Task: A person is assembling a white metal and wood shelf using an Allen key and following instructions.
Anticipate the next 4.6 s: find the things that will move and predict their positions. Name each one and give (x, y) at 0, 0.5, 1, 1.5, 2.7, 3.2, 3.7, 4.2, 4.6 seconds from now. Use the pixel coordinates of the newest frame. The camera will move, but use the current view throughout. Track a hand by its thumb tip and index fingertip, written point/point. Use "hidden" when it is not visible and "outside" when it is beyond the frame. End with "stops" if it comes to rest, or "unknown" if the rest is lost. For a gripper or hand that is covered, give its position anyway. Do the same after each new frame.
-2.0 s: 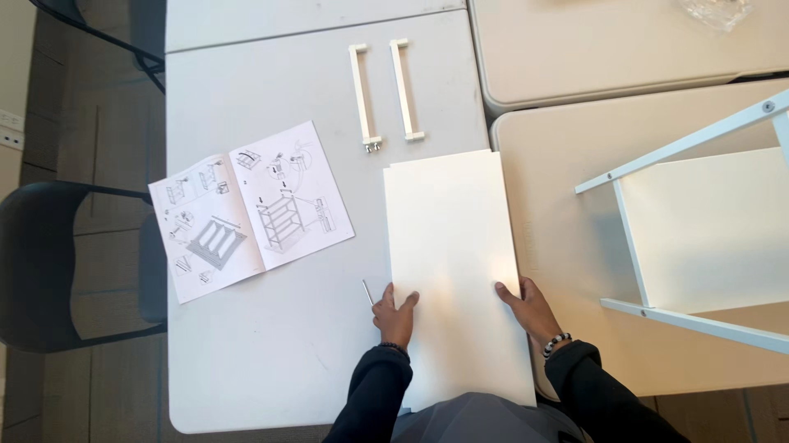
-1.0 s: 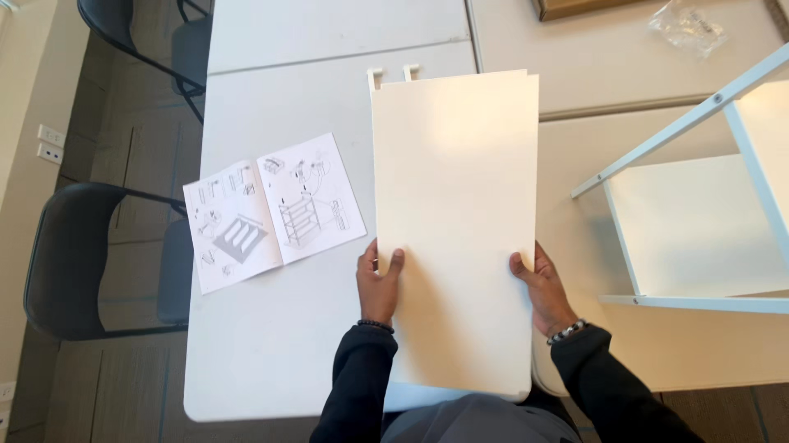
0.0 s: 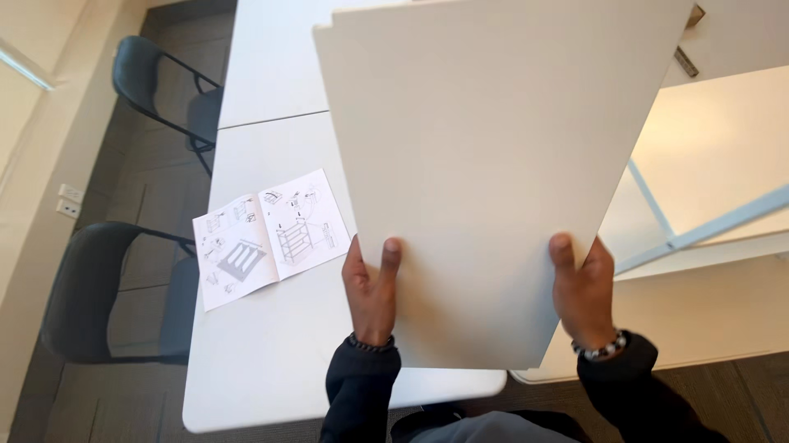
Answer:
white shelf panel with notched corners: (483, 185) outside outside outside outside outside outside outside outside
small silver screw: hidden hidden hidden hidden (755, 191) outside outside stops
left hand: (388, 232)/(385, 223) outside outside outside outside outside outside outside outside
right hand: (559, 234)/(547, 239) outside outside outside (761, 187)/(746, 190) outside outside outside outside

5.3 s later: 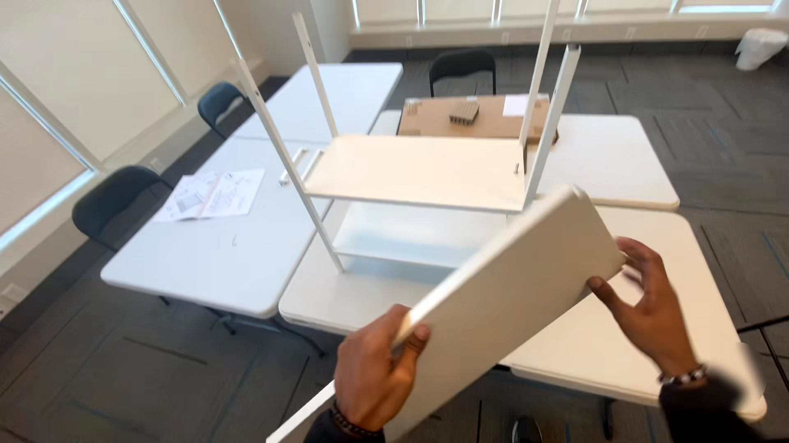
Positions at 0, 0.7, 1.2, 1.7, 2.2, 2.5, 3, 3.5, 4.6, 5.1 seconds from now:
white shelf panel with notched corners: (487, 314) (480, 58) outside outside (429, 35) (432, 44) (438, 69) (437, 64) (447, 80) (426, 72)
left hand: (426, 328)/(414, 334) outside outside outside outside outside (452, 5)/(450, 23) outside/(451, 16) (463, 21)/(455, 31) outside
right hand: (588, 287)/(610, 246) (442, 220)/(440, 191) (422, 73)/(444, 32) (404, 60)/(419, 29) (435, 68)/(438, 59) (425, 81)/(427, 76) (425, 101)/(425, 98) (422, 92)/(420, 95) (434, 99)/(453, 85) (439, 108)/(447, 92)

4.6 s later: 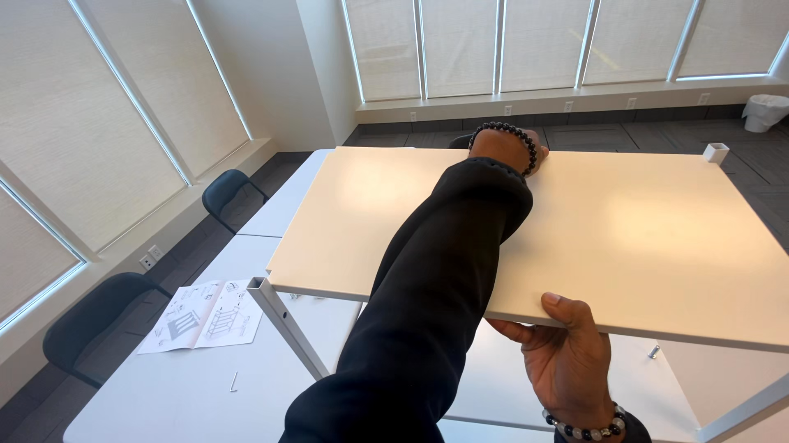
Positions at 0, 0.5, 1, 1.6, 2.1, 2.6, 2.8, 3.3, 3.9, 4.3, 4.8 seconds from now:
white shelf panel with notched corners: (536, 234) (523, 244) (521, 221) (524, 247) (512, 246) (482, 241) (483, 243) (480, 232) (495, 265) (488, 253) (492, 255)
small silver screw: (653, 352) (653, 352) (653, 352) (653, 352) (653, 352) (653, 352) (653, 352) (653, 352) (653, 352) (616, 342) (754, 325)
left hand: (540, 150)/(523, 156) (609, 155)/(594, 134) (435, 382)/(442, 359) (444, 300)/(430, 271) (423, 292)/(405, 265) (396, 280)/(389, 290) (396, 277)/(394, 284) (593, 278)/(543, 248) (633, 304)/(555, 266) (618, 307)/(539, 268) (619, 303)/(533, 260)
right hand: (549, 296)/(563, 260) (556, 306)/(559, 274) (579, 291)/(567, 306) (566, 305)/(547, 293) (538, 300)/(532, 309) (687, 292)/(648, 272) (683, 299)/(656, 277) (673, 300)/(648, 246) outside/(745, 407) (628, 361)/(628, 337) (777, 347)/(749, 322)

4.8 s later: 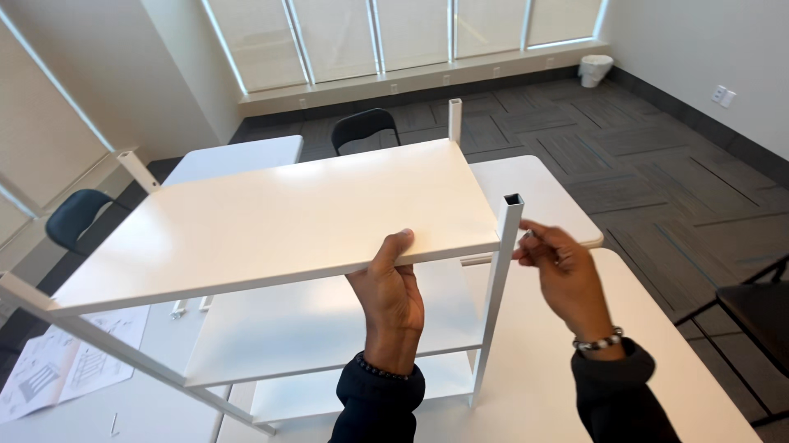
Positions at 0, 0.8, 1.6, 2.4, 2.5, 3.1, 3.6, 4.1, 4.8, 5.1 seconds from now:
white shelf panel with notched corners: (308, 221) (299, 218) (303, 216) (297, 217) (296, 217) (292, 226) (292, 230) (285, 227) stops
left hand: (409, 239)/(355, 220) (411, 233)/(374, 216) (412, 233)/(382, 217) (413, 235)/(382, 217) (411, 234)/(379, 214) (412, 236)/(359, 217) (418, 238)/(369, 218) (412, 236)/(373, 222) stops
right hand: (531, 248)/(516, 234) (522, 241)/(522, 227) (524, 244)/(529, 240) (529, 234)/(524, 255) (530, 224)/(530, 270) (533, 216)/(515, 266) (542, 227)/(521, 239) (527, 229)/(515, 252) (524, 248)/(515, 276) (532, 259)/(523, 250)

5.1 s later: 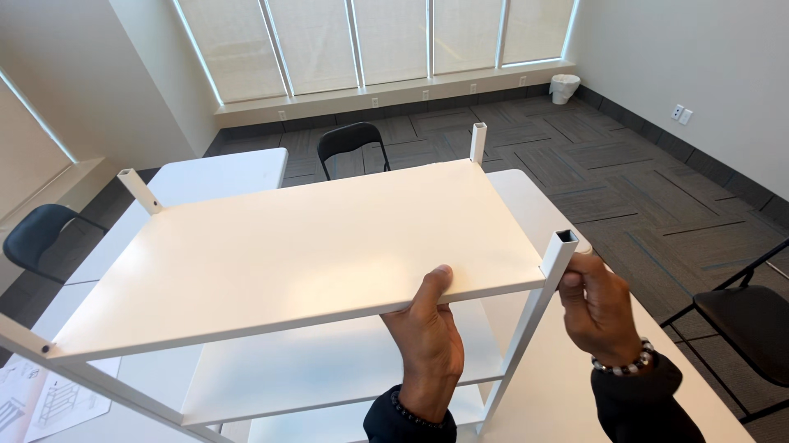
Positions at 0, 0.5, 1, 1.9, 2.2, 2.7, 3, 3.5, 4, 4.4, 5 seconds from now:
white shelf panel with notched corners: (318, 252) (324, 257) (315, 252) (316, 254) (315, 259) (323, 264) (323, 262) (329, 265) (350, 262) stops
small silver screw: hidden hidden hidden hidden hidden hidden hidden hidden hidden (491, 350) (481, 364)
left hand: (447, 270)/(409, 249) (447, 272)/(410, 255) (448, 271)/(414, 251) (448, 272)/(412, 251) (450, 275)/(416, 257) (451, 276)/(417, 260) (450, 277)/(423, 266) (477, 299)/(436, 262) (598, 411)/(598, 406) (515, 368)/(511, 362) (487, 362)/(486, 363)
right hand: (571, 278)/(557, 269) (566, 277)/(556, 266) (571, 280)/(558, 269) (571, 270)/(559, 283) (569, 254)/(557, 300) (574, 275)/(560, 293) (571, 278)/(552, 298) (557, 301)/(555, 321) (585, 356)/(588, 380) (568, 367)/(561, 374) (551, 353)/(544, 363)

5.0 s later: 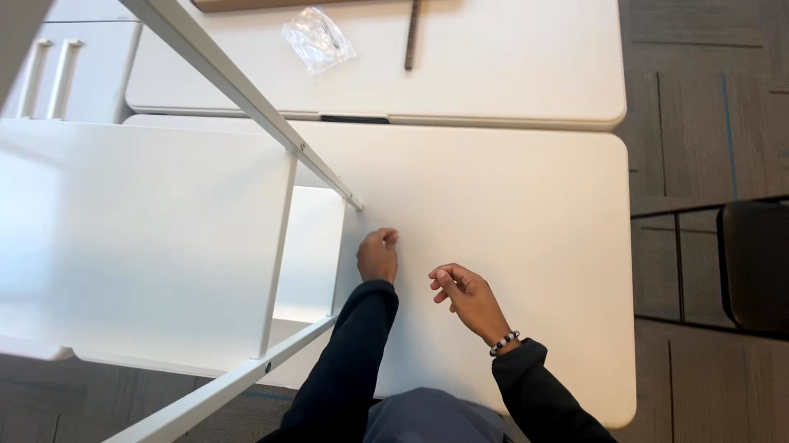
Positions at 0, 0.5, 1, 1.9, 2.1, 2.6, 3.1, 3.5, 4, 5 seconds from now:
small silver screw: (385, 240) (408, 244) (495, 258) outside outside outside outside outside hidden hidden
left hand: (396, 238)/(396, 237) (445, 245)/(440, 237) outside/(449, 406) outside outside outside outside outside outside outside
right hand: (442, 275)/(431, 281) (441, 249)/(437, 235) (497, 276)/(494, 235) outside outside outside outside outside outside outside

